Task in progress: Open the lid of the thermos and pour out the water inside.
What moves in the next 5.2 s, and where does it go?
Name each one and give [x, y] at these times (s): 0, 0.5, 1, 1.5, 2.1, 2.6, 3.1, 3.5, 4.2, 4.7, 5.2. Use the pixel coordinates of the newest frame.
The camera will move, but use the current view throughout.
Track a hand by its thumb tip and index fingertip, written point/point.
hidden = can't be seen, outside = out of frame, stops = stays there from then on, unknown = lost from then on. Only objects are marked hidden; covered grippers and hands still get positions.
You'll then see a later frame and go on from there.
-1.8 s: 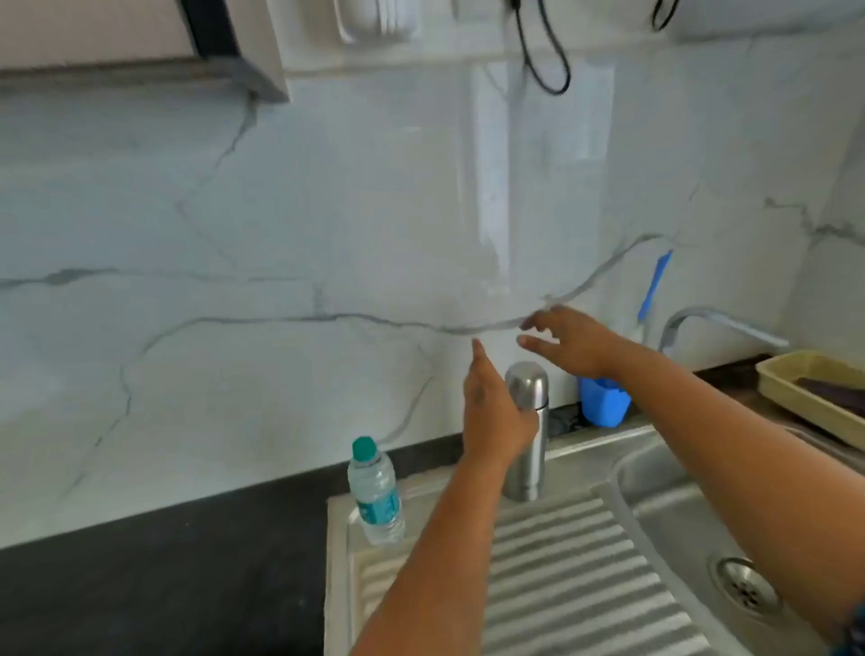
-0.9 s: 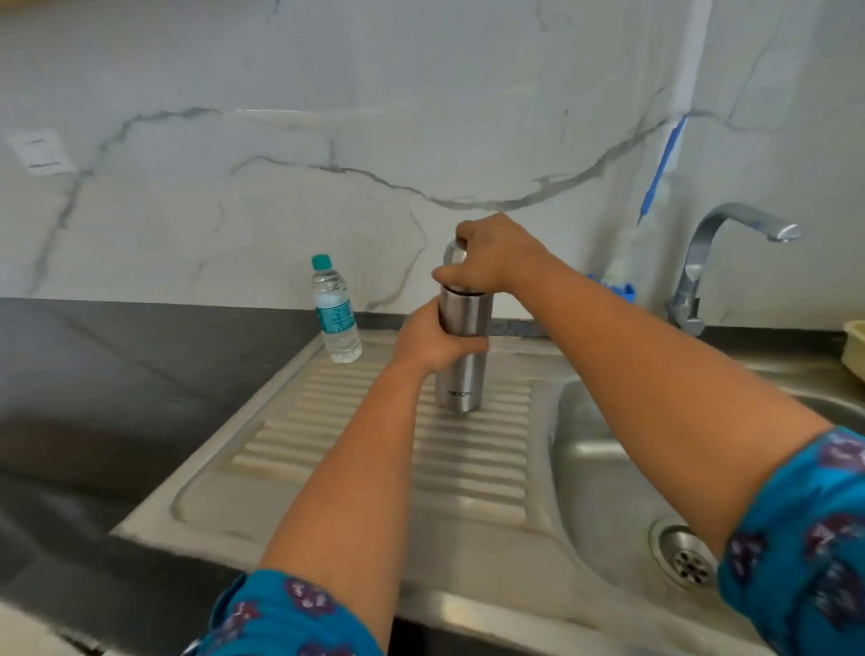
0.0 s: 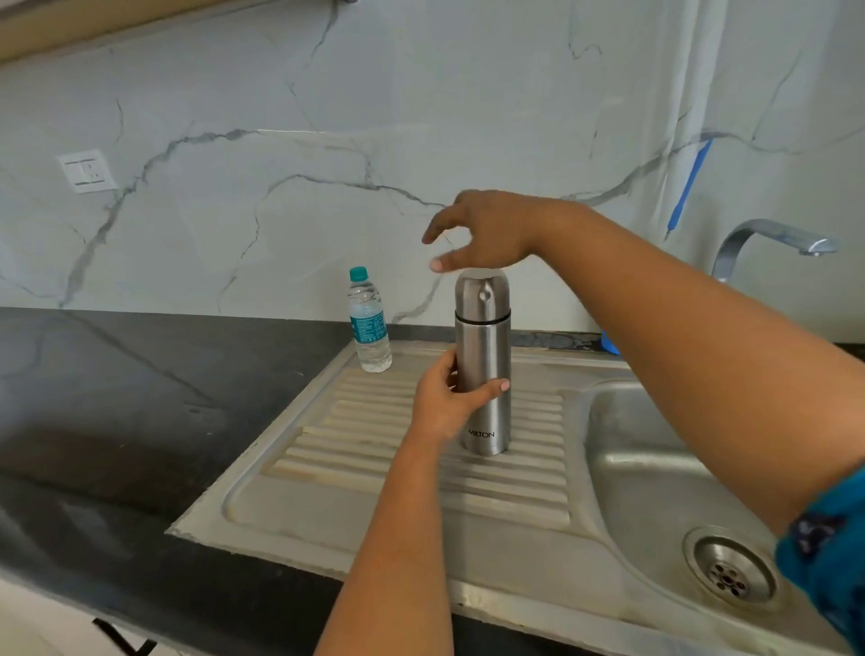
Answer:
steel thermos body: [484, 385] [482, 385] [483, 385] [484, 386] [485, 383] [484, 382] [435, 375] stops
steel thermos cup lid: [482, 296] [480, 300] [478, 297] [481, 295] [485, 295] [495, 249] [525, 387] [518, 396] stops
black thermos stopper: hidden hidden hidden hidden hidden [480, 288] [427, 286] stops
left hand: [508, 387]/[478, 354] [505, 382]/[468, 346] [504, 383]/[468, 346] [505, 382]/[471, 345] [503, 380]/[473, 343] [504, 388]/[468, 349] [457, 381]/[419, 343] [454, 380]/[415, 341] [456, 370]/[423, 347] stops
right hand: [434, 267]/[432, 246] [482, 306]/[453, 286] [484, 302]/[455, 273] [473, 302]/[470, 279] [471, 296]/[450, 269] [489, 266]/[474, 215] [525, 406]/[522, 364] [496, 354]/[507, 323] [392, 292]/[435, 283] [398, 292]/[408, 271] [409, 297]/[400, 269]

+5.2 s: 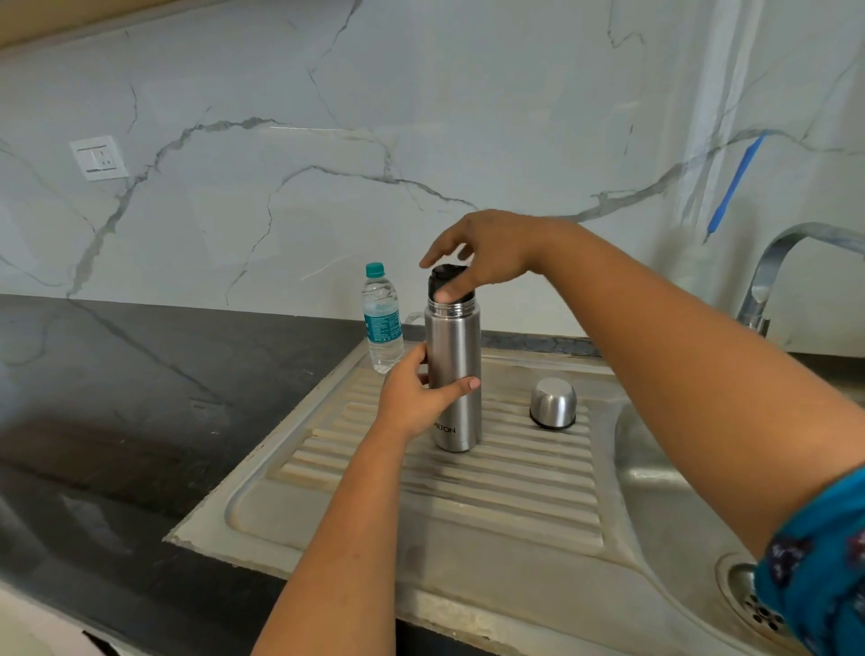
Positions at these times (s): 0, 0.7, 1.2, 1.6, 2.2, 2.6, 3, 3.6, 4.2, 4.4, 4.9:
steel thermos body: [454, 376] [453, 377] [454, 375] [454, 377] [454, 376] [453, 375] [449, 373] [407, 370] [408, 371] [407, 371] [505, 384]
black thermos stopper: [450, 283] [448, 287] [449, 287] [449, 281] [448, 278] [447, 276] [455, 247] [476, 391] [478, 397] stops
left hand: [479, 380]/[444, 346] [478, 380]/[443, 346] [479, 379]/[444, 344] [477, 378]/[443, 345] [476, 377]/[445, 344] [475, 378]/[444, 344] [471, 378]/[440, 345] [429, 379]/[402, 342] [429, 380]/[400, 342] [424, 371]/[398, 343] [544, 381]/[501, 355]
right hand: [434, 294]/[424, 265] [406, 289]/[460, 276] [401, 278]/[464, 281] [399, 291]/[455, 281] [407, 292]/[455, 261] [447, 298]/[419, 262] [439, 250]/[445, 232] [472, 413]/[465, 374] [471, 402]/[466, 348] [452, 396]/[450, 343] [509, 448]/[526, 369]

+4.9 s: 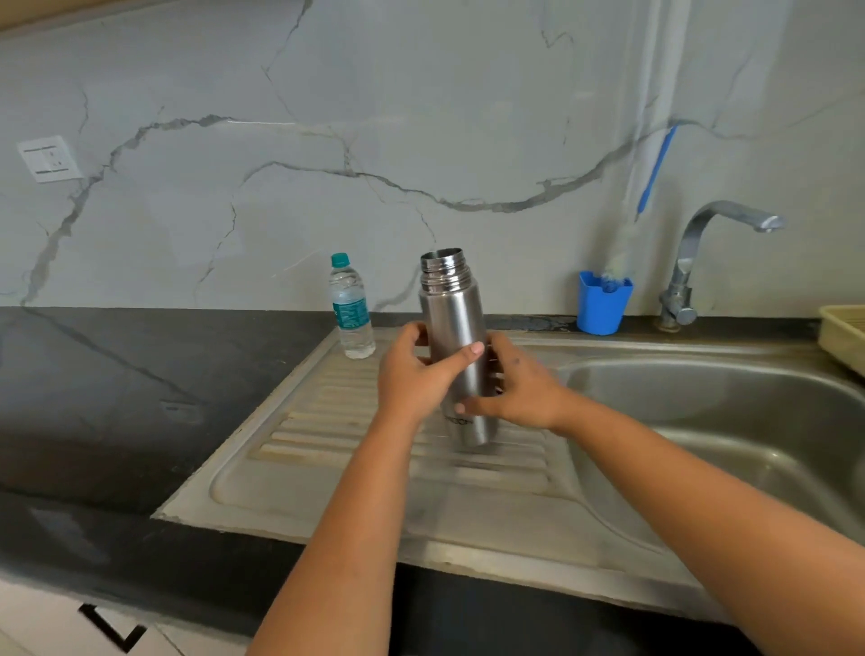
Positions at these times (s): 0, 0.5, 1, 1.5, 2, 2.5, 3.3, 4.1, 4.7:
steel thermos body: [458, 353] [718, 394] [747, 420] [760, 429] [762, 431] [763, 429] [766, 428] [760, 427] [755, 427]
left hand: [490, 347]/[455, 328] [732, 382]/[701, 364] [612, 399]/[599, 399] [598, 395]/[590, 397] [603, 397]/[593, 398] [607, 400]/[598, 400] stops
right hand: [464, 407]/[478, 340] [695, 421]/[716, 337] [756, 469]/[729, 393] [760, 470]/[729, 391] [755, 465]/[718, 395] [750, 460]/[716, 392] [752, 455]/[717, 390] [751, 451]/[707, 391] [742, 449]/[701, 392]

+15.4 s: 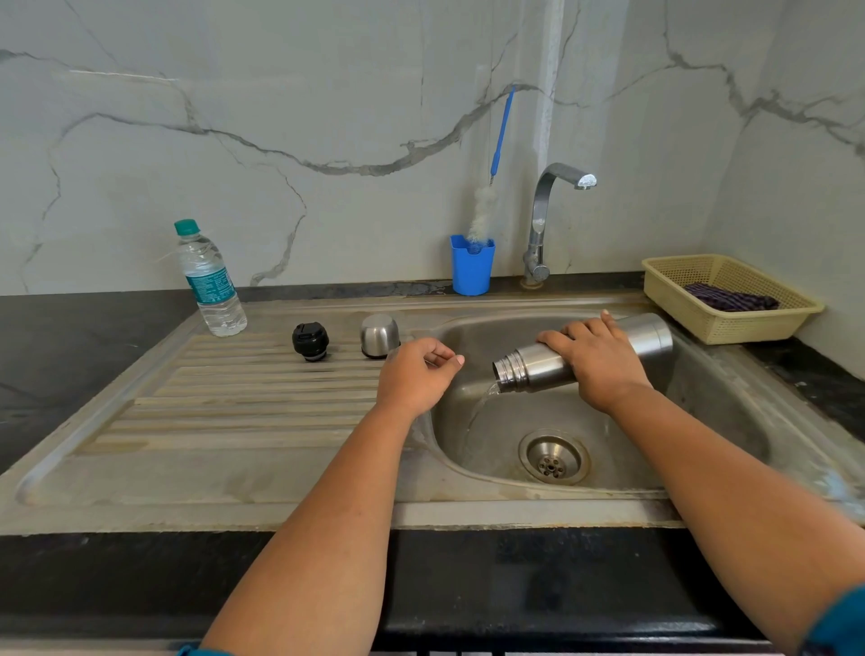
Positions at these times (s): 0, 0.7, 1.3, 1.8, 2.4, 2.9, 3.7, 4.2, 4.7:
steel thermos body: [585, 353] [588, 353] [589, 350] [587, 347] [583, 348] [573, 336] [551, 379] [537, 349] [509, 356]
left hand: [462, 356]/[455, 357] [462, 356]/[455, 358] [462, 356]/[456, 357] [461, 356]/[455, 357] [462, 355]/[456, 356] [463, 355]/[456, 357] [438, 338]/[428, 334] [514, 383]/[484, 353] [517, 413]/[502, 328]
right hand: [571, 372]/[539, 332] [572, 372]/[541, 334] [571, 373]/[541, 334] [566, 374]/[539, 336] [567, 377]/[538, 337] [565, 376]/[530, 333] [540, 405]/[542, 343] [514, 340]/[555, 310] [508, 348]/[491, 351]

